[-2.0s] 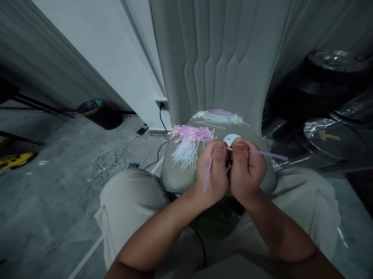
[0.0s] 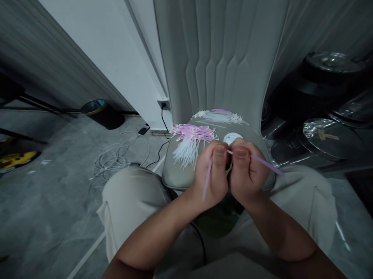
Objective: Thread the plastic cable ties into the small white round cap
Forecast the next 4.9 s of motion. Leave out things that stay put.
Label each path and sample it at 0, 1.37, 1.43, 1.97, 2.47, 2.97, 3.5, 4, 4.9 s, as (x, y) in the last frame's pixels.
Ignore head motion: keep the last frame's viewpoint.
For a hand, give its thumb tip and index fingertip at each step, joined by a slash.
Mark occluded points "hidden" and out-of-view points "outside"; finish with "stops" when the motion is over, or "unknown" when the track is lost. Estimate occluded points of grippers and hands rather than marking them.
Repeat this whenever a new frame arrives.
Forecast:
pink cable tie: (258, 160) (273, 151) (275, 150) (269, 157) (270, 163) (268, 165) (270, 170) (270, 153) (253, 150)
pink cable tie: (208, 177) (208, 179) (208, 180) (215, 183) (210, 185) (210, 184) (218, 191) (211, 185) (196, 183)
left hand: (221, 147)/(227, 164) (228, 152)/(232, 167) (228, 152)/(232, 167) (230, 156)/(234, 166) (224, 156)/(231, 170) (227, 156)/(231, 169) (236, 161)/(237, 173) (226, 156)/(231, 167) (210, 150)/(219, 167)
right hand: (235, 150)/(232, 165) (245, 148)/(239, 167) (249, 148)/(240, 168) (244, 149)/(235, 166) (245, 155)/(237, 171) (241, 156)/(235, 172) (238, 159)/(235, 173) (244, 153)/(234, 168) (230, 152)/(231, 156)

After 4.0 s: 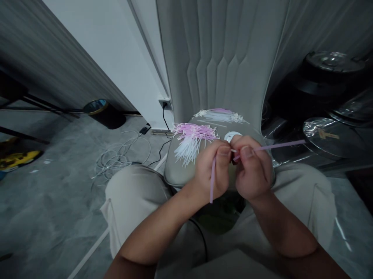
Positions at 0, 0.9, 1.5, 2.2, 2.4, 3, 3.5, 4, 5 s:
pink cable tie: (269, 147) (253, 144) (259, 153) (262, 159) (263, 159) (263, 158) (266, 161) (270, 165) (281, 179)
pink cable tie: (213, 178) (199, 175) (204, 180) (206, 185) (206, 185) (205, 187) (206, 191) (208, 198) (211, 199)
left hand: (227, 150)/(232, 162) (212, 144)/(220, 161) (216, 151)/(225, 164) (222, 155)/(230, 167) (221, 155)/(229, 166) (222, 155)/(229, 170) (226, 158)/(231, 171) (230, 162)/(238, 175) (232, 163)/(240, 171)
right hand: (244, 147)/(236, 163) (231, 146)/(233, 150) (238, 154)/(239, 155) (240, 158)/(242, 159) (239, 158)/(241, 159) (236, 157)/(240, 158) (239, 160)/(243, 160) (245, 165)/(248, 165) (235, 165)/(243, 164)

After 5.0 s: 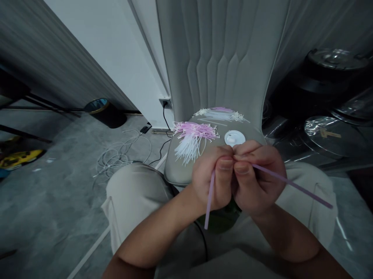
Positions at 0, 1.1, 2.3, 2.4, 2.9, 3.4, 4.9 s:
pink cable tie: (281, 178) (264, 147) (253, 135) (249, 131) (246, 131) (255, 122) (236, 150)
pink cable tie: (210, 198) (207, 179) (203, 155) (202, 155) (209, 159) (216, 143) (216, 159)
left hand: (231, 162)/(240, 170) (226, 146)/(230, 163) (220, 134)/(222, 153) (219, 135)/(221, 153) (220, 138)/(220, 153) (230, 133)/(227, 146) (220, 162)/(223, 162)
right hand: (235, 164)/(243, 163) (243, 147)/(241, 152) (235, 137)/(230, 142) (235, 136)/(230, 146) (226, 139)/(226, 153) (245, 121)/(239, 139) (226, 155)/(223, 154)

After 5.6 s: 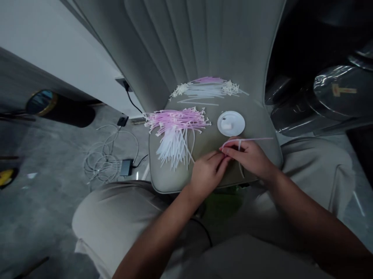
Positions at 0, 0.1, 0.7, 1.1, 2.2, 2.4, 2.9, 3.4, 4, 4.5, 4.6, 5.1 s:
pink cable tie: (244, 140) (245, 135) (278, 115) (291, 108) (274, 123) (260, 136) (244, 142) (271, 127) (294, 112) (289, 111) (289, 110) (293, 111)
left hand: (228, 159)/(228, 159) (228, 156)/(229, 156) (230, 119)/(228, 116) (230, 86)/(226, 86) (229, 126)/(221, 120) (218, 140)/(209, 133) (221, 149)/(217, 143) (196, 99)/(193, 99) (183, 81)/(179, 78) (178, 81)/(174, 80) (174, 78)/(172, 78) (229, 84)/(227, 84)
right hand: (224, 148)/(221, 150) (226, 145)/(223, 147) (255, 121)/(251, 124) (271, 111)/(264, 111) (250, 129)/(245, 136) (236, 142)/(231, 148) (221, 152)/(225, 160) (247, 130)/(243, 142) (269, 113)/(265, 126) (267, 112)/(260, 123) (267, 112)/(261, 123) (272, 110)/(262, 119)

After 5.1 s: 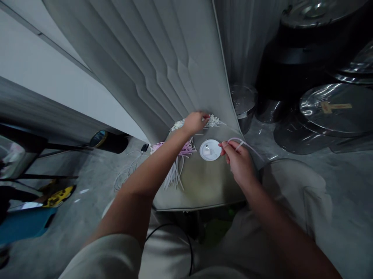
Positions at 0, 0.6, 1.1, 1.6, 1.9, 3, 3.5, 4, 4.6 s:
pink cable tie: (241, 142) (240, 142) (240, 142) (227, 151) (219, 150) (224, 150) (221, 150) (224, 150) (233, 149)
white cable tie: hidden (210, 118) (194, 147) (181, 168) (171, 168) (165, 174) (166, 175) (176, 168) (185, 165)
left hand: (208, 120)/(208, 118) (211, 119)/(211, 119) (199, 144)/(198, 147) (188, 161)/(190, 158) (178, 158)/(182, 156) (168, 164)/(173, 165) (169, 163)/(173, 163) (187, 161)/(189, 161) (196, 158)/(200, 156)
right hand: (224, 142)/(220, 149) (222, 143)/(223, 152) (221, 144)/(217, 150) (212, 155)/(212, 158) (208, 158)/(208, 156) (210, 159)/(210, 158) (208, 159)/(208, 160) (210, 158)/(210, 158) (214, 157)/(213, 156)

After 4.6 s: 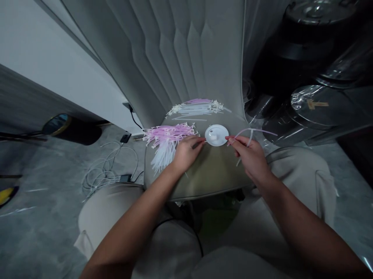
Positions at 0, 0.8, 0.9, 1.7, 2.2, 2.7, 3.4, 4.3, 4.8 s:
pink cable tie: (251, 129) (248, 129) (248, 130) (240, 119) (235, 126) (229, 137) (223, 145) (222, 143) (244, 129)
white cable tie: (191, 150) (191, 147) (191, 148) (195, 146) (196, 146) (197, 145) (197, 145) (194, 143) (188, 147)
left hand: (204, 142)/(207, 141) (197, 140)/(201, 133) (198, 140)/(202, 134) (207, 136)/(209, 136) (208, 136)/(211, 136) (209, 137)/(212, 136) (210, 138)/(212, 137) (206, 133)/(209, 132) (202, 136)/(202, 135)
right hand: (231, 138)/(226, 139) (228, 139)/(224, 139) (228, 139)/(224, 139) (221, 131)/(219, 128) (216, 133)/(215, 131) (215, 135)/(211, 134) (215, 137)/(211, 135) (218, 133)/(215, 132) (226, 128)/(224, 129)

